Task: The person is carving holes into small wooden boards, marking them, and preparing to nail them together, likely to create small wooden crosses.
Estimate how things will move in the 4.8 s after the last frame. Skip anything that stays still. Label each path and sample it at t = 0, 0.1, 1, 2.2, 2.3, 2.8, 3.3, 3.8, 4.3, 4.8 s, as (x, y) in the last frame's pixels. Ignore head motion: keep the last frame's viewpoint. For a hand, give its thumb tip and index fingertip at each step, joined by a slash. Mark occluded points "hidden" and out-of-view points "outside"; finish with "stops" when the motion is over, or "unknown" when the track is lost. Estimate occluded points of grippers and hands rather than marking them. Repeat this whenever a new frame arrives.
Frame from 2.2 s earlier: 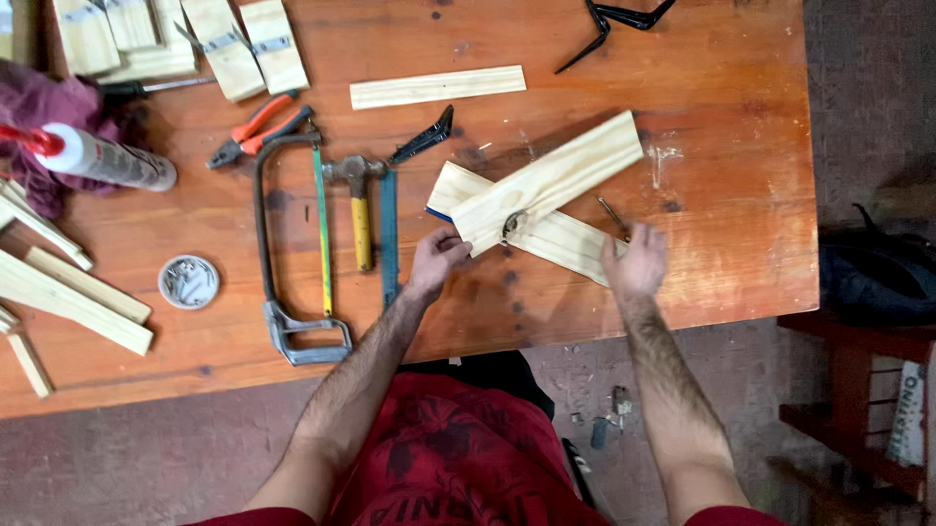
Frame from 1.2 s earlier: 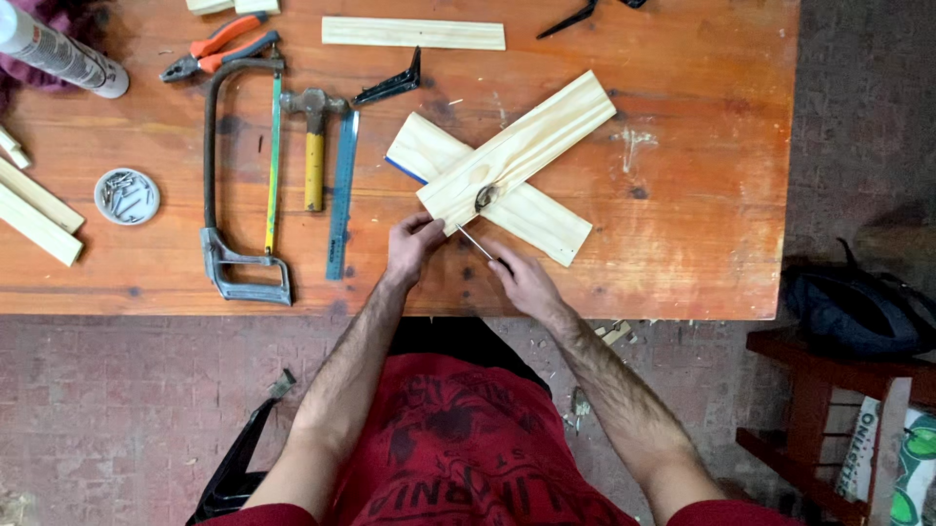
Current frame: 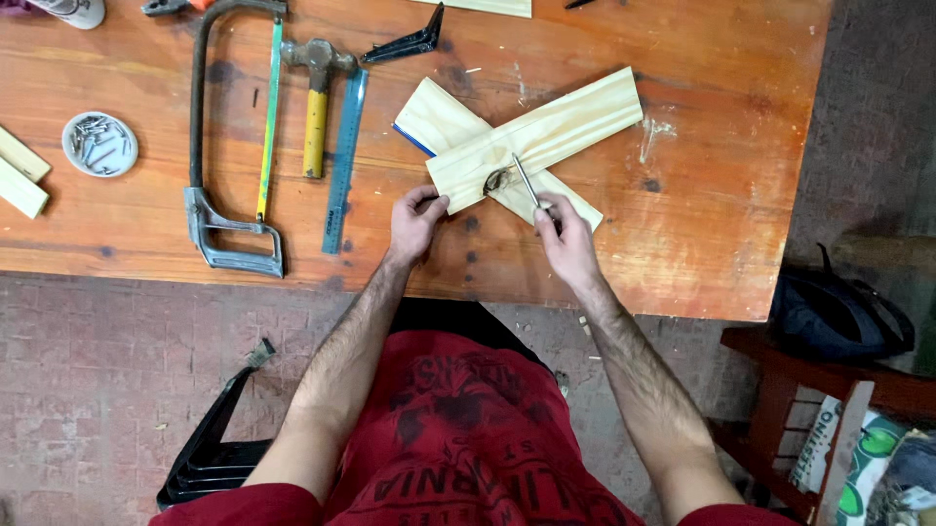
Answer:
wooden board with dark knot: (535, 140) (536, 142) (539, 134) (534, 135) (535, 134) (519, 125) (514, 126) (525, 154) (506, 173) (492, 233)
black and yellow screwdriver: (535, 196) (528, 204) (523, 201) (613, 163) (614, 158) (634, 145) stops
left hand: (447, 197)/(444, 189) (451, 201)/(445, 190) (455, 192)/(445, 188) (442, 185)/(442, 183) (444, 177)/(443, 177) (423, 154)/(433, 166) (404, 146)/(416, 159) (401, 148)/(412, 162) (400, 154)/(405, 160) (393, 181)/(401, 184)
right hand: (540, 212)/(535, 194) (529, 220)/(528, 212) (517, 208)/(522, 196) (606, 172)/(619, 157) (599, 171)/(627, 139) (549, 134)/(532, 106) (538, 128)/(533, 117) (530, 157)/(532, 129) (520, 173)/(512, 142) (524, 217)/(542, 164)

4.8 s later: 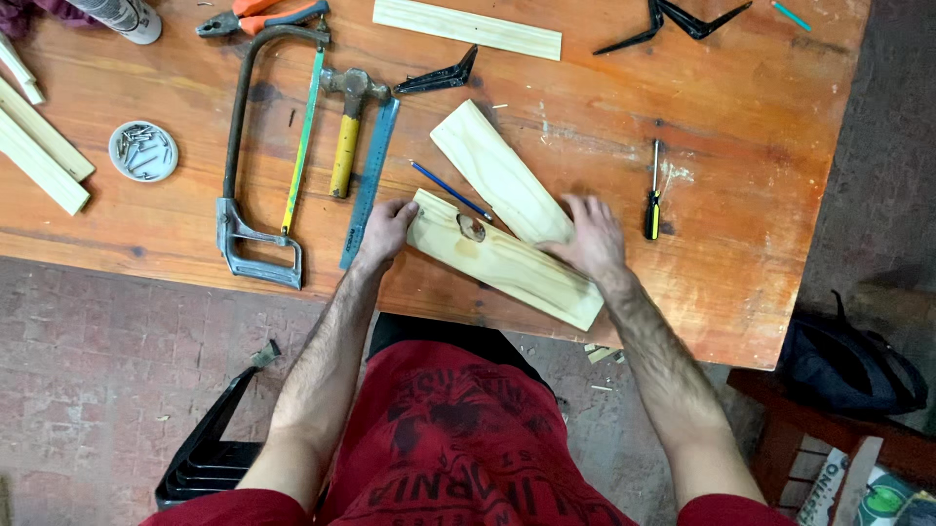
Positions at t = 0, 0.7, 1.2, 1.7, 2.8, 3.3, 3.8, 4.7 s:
wooden board with dark knot: (506, 260) (525, 232) (518, 233) (521, 248) (537, 259) (537, 259) (546, 258) (540, 264)
plain wide wooden board: (507, 183) (537, 148) stops
black and yellow screwdriver: (654, 191) (654, 191) (654, 191) (654, 194) (567, 241) (559, 229) (444, 234) (405, 242)
blue pencil: (450, 191) (450, 191) (450, 191) (450, 191) (480, 203) (454, 162) stops
left hand: (414, 202)/(421, 205) (425, 205)/(416, 192) (423, 209)/(416, 195) (432, 217)/(431, 213) (466, 186)/(466, 182) (440, 228)/(450, 213) (464, 232)/(466, 227) (456, 250)/(456, 245)
right hand: (539, 248)/(561, 198) (590, 214)/(621, 160) (589, 214)/(622, 200) (646, 217)/(674, 210) (560, 244)/(570, 237) (557, 238)/(572, 230) (486, 272)/(482, 258) (463, 283)/(463, 272)

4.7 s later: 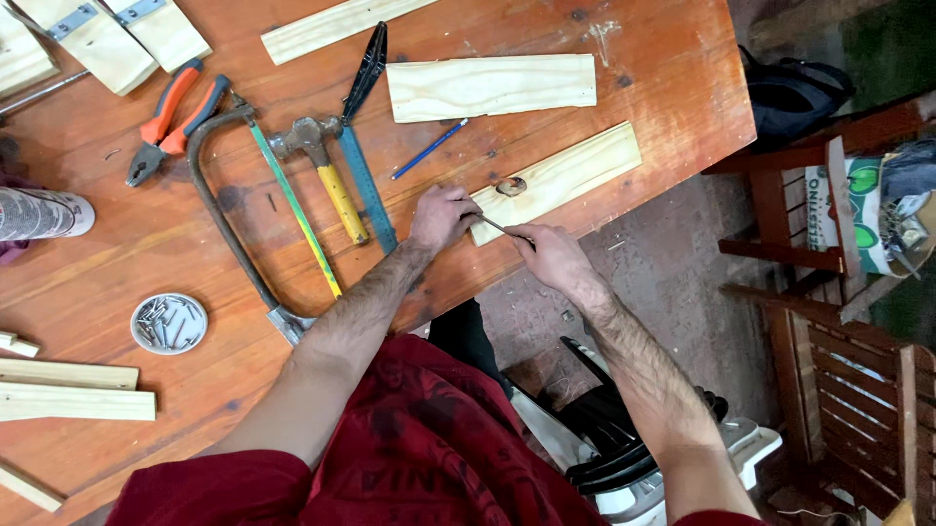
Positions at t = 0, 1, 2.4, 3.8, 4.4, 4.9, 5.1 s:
black and yellow screwdriver: (513, 235) (462, 223) (432, 218) (455, 229) (470, 229) (468, 237) (464, 228)
right hand: (516, 240)/(505, 231) (501, 228)/(494, 227) (487, 227)/(487, 224) (493, 229)/(516, 232) (513, 226)/(520, 234) (500, 229)/(494, 226) (502, 235)/(501, 237)

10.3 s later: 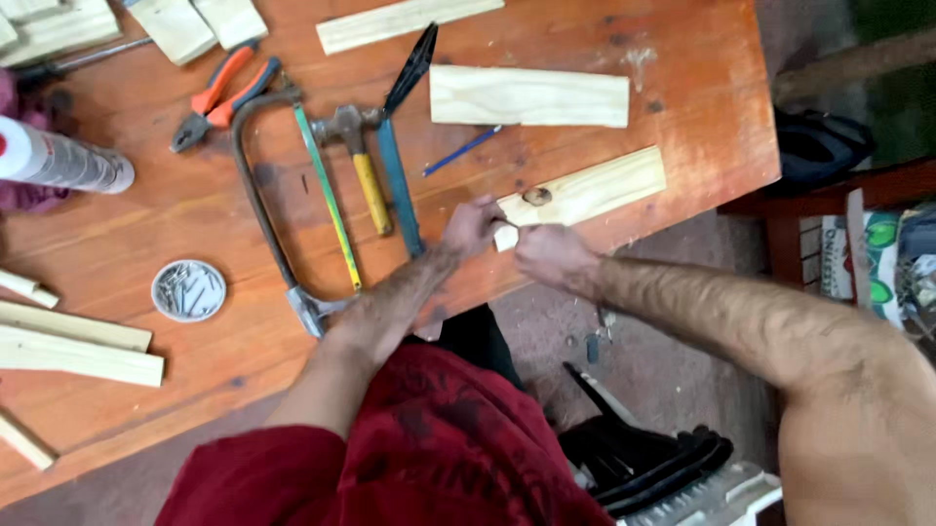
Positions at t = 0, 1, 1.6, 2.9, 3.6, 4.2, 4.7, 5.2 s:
black and yellow screwdriver: (513, 225) (519, 225) (529, 238) (518, 231) (514, 232) (526, 234) stops
right hand: (534, 249)/(539, 249) (537, 239)/(536, 234) (532, 246)/(529, 237) (537, 253)/(535, 253) (539, 250)/(528, 230) (532, 244)/(547, 244) stops

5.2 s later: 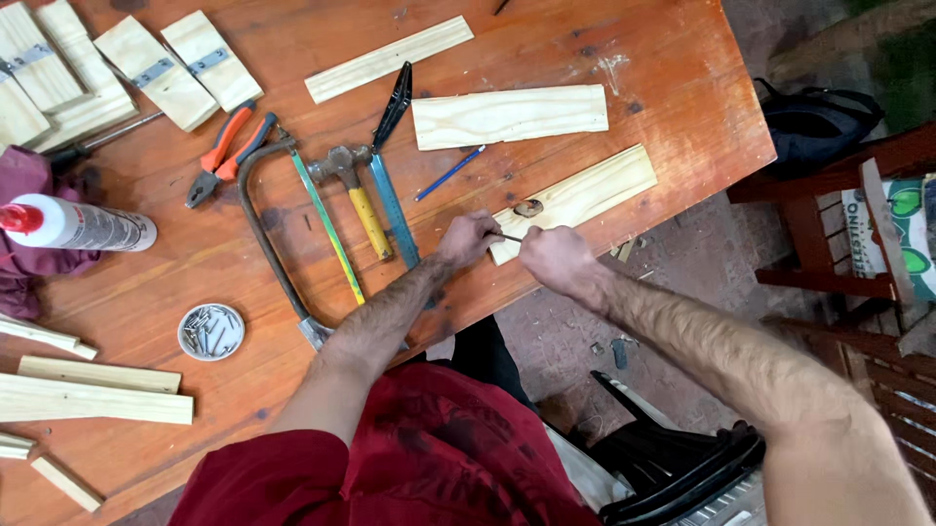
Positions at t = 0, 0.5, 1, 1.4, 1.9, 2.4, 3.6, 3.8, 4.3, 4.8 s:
black and yellow screwdriver: (515, 238) (515, 237) (508, 238) (510, 236) (539, 215) (574, 210) (575, 187) (564, 173) (566, 165) (566, 165)
left hand: (504, 239)/(502, 233) (504, 239)/(505, 234) (504, 240)/(500, 234) (507, 238)/(494, 230) (513, 240)/(495, 229) (504, 232)/(502, 228) (452, 216)/(440, 216) (454, 214)/(445, 211) (485, 234)/(476, 222) (476, 227)/(475, 221)
right hand: (536, 251)/(537, 250) (533, 247)/(541, 251) (529, 248)/(529, 244) (532, 237)/(534, 245) (562, 225)/(558, 217) (578, 219)/(583, 205) (580, 197)/(578, 185) (571, 182)/(567, 168) (569, 242)/(549, 194) (566, 243)/(543, 191)

